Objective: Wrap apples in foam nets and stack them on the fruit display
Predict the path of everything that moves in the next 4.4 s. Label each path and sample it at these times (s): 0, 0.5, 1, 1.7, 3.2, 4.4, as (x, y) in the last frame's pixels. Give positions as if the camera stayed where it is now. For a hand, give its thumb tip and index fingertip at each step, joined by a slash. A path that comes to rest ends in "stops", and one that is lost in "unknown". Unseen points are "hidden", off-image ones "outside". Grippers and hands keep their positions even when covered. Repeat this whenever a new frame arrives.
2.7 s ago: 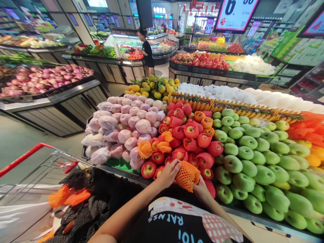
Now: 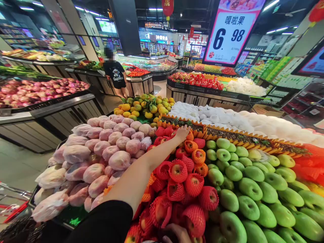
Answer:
yellow apple: hidden hidden (182, 141) (174, 223) outside outside
orange foam net: (146, 177) (146, 177) (146, 177) (146, 177) (163, 233) outside
left hand: (187, 136)/(190, 129) (183, 144)/(187, 144) (179, 146)/(187, 139) (172, 235)/(180, 211) (154, 240)/(154, 234) outside

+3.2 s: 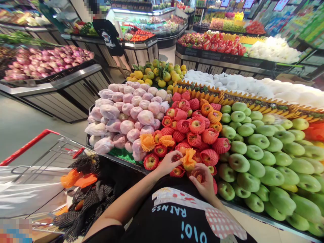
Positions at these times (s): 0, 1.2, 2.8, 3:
yellow apple: (198, 177) (191, 165) (193, 166) (192, 167)
orange foam net: (188, 159) (191, 180) (197, 179) (196, 181)
left hand: (184, 161)/(182, 159) (188, 172)/(184, 171) (194, 175)/(196, 173) (194, 173)/(194, 173)
right hand: (191, 176)/(195, 167) (197, 173)/(198, 175) (204, 168)/(198, 159) (202, 168)/(196, 160)

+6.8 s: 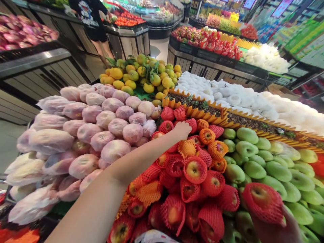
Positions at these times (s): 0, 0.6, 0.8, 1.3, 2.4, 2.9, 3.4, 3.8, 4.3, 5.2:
yellow-green apple: hidden (184, 125) (169, 107) (127, 168) outside outside outside outside outside outside
orange foam net: (149, 192) (149, 192) (149, 192) (149, 192) (168, 229) outside outside outside outside outside
apple in red foam net: hidden hidden (210, 136) (185, 129) (183, 141) stops
left hand: (188, 134)/(187, 132) (184, 133)/(183, 121) (175, 116)/(163, 103) (145, 173)/(121, 151) outside/(161, 239) outside outside outside outside outside

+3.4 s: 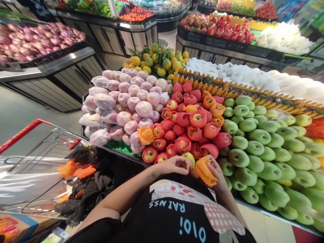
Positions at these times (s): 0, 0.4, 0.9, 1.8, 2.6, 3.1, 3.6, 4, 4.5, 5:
yellow-green apple: (188, 160) (188, 160) (187, 159) (193, 169) (196, 170) (187, 164) (185, 164) (189, 166) (198, 165) (195, 165)
orange foam net: (205, 171) (196, 179) (188, 167) (192, 170) (195, 171) (187, 164) (185, 163) (187, 165) (197, 164) (195, 163)
left hand: (189, 175)/(188, 171) (191, 183)/(191, 173) (186, 162)/(183, 161) (192, 160)/(187, 164) (193, 160)/(188, 165) (182, 154)/(188, 157) unknown
right hand: (206, 164)/(205, 162) (196, 172)/(197, 169) (188, 160)/(186, 161) (201, 159)/(199, 161) (202, 160)/(199, 161) (193, 176)/(194, 156) (186, 173)/(191, 151) (183, 173)/(189, 155) (188, 168)/(202, 156) (187, 171)/(201, 156)

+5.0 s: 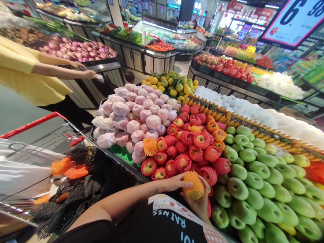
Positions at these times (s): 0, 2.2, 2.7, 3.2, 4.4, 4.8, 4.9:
yellow-green apple: (193, 186) (184, 127) stops
orange foam net: (193, 185) (184, 127) stops
red-yellow apple in red net: hidden (188, 111) (193, 111) hidden (187, 109) (195, 110) (195, 112)
left hand: (192, 185)/(195, 179) (197, 121)/(191, 111) (196, 110)/(190, 106) unknown

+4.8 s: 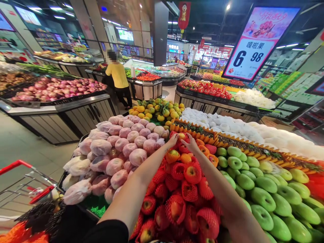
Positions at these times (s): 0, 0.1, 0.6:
left hand: (181, 135)/(181, 135) (181, 136)/(182, 136) (177, 143)/(180, 142)

